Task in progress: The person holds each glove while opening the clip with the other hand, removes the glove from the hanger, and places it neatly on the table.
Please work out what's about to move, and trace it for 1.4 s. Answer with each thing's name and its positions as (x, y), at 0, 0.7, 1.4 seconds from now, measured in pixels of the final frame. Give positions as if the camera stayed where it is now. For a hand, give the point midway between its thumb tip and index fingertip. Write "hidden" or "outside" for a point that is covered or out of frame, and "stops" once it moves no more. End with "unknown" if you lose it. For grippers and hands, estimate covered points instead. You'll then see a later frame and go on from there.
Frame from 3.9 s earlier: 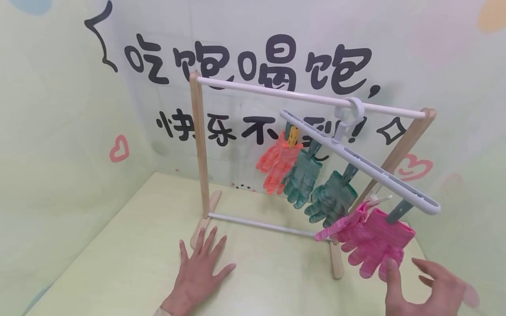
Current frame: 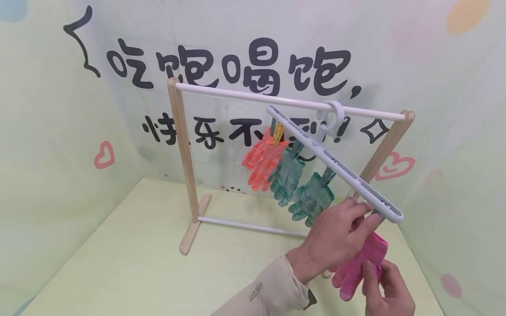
pink glove: (364, 262) (358, 267) (370, 272)
left hand: (370, 219) (372, 213) (371, 209)
right hand: (359, 261) (360, 264) (373, 272)

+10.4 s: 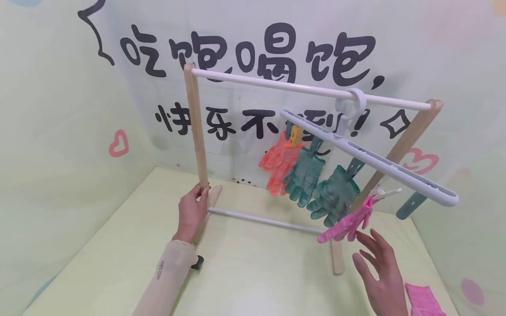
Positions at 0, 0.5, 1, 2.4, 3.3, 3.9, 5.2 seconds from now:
pink glove: (349, 223) (349, 223) (349, 221) (353, 233) (347, 238) (346, 239) (344, 252)
left hand: (202, 187) (203, 187) (203, 187) (203, 187) (202, 186) (211, 213) (359, 203)
right hand: (355, 239) (353, 228) (349, 223) (349, 224) (344, 230) (343, 229) (338, 233)

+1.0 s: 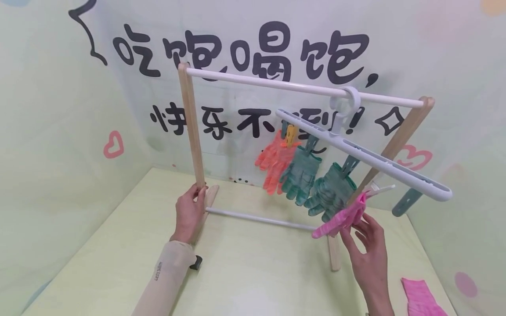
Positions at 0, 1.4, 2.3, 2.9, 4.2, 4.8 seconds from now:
pink glove: (345, 219) (349, 230) (343, 235) (342, 236) (341, 249) (339, 255)
gray clip hanger: (355, 151) (355, 151) (355, 151) (355, 151) (355, 151) (346, 157)
left hand: (199, 187) (199, 187) (199, 186) (208, 213) (355, 200) (364, 200)
right hand: (345, 220) (346, 221) (340, 228) (339, 226) (335, 231) (335, 234)

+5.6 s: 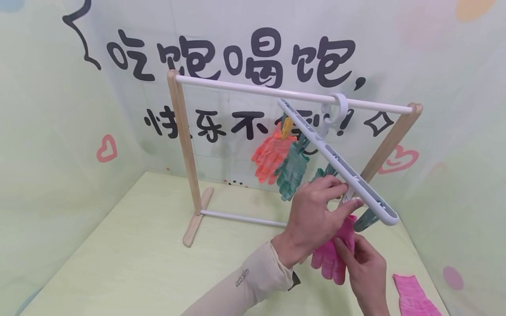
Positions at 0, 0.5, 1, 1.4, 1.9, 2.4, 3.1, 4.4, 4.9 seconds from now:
pink glove: (333, 252) (336, 255) (345, 264) (355, 273) (359, 277) (357, 278) (357, 283) (354, 291) (353, 287)
gray clip hanger: (333, 158) (332, 156) (350, 150) stops
left hand: (351, 195) (352, 200) (325, 192) (254, 179) (201, 181) (190, 190) (195, 188) stops
right hand: (330, 237) (333, 245) (342, 256) (350, 265) (355, 270) (353, 270) (353, 276) (363, 287) (337, 301)

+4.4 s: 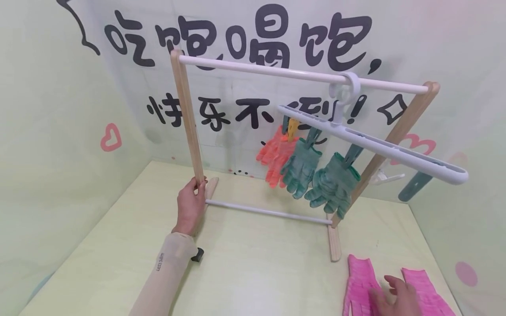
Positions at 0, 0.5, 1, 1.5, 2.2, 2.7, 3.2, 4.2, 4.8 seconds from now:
pink glove: (361, 286) (360, 280) (360, 280) (361, 277) (359, 275) (364, 273) stops
green glove: (334, 184) (334, 184) (334, 184) (334, 184) (334, 184) (334, 184) (334, 184) (333, 184) (330, 197)
right hand: (370, 282) (342, 295) (347, 297) (349, 296) (350, 289) (344, 273) (340, 245) (330, 191) (323, 196)

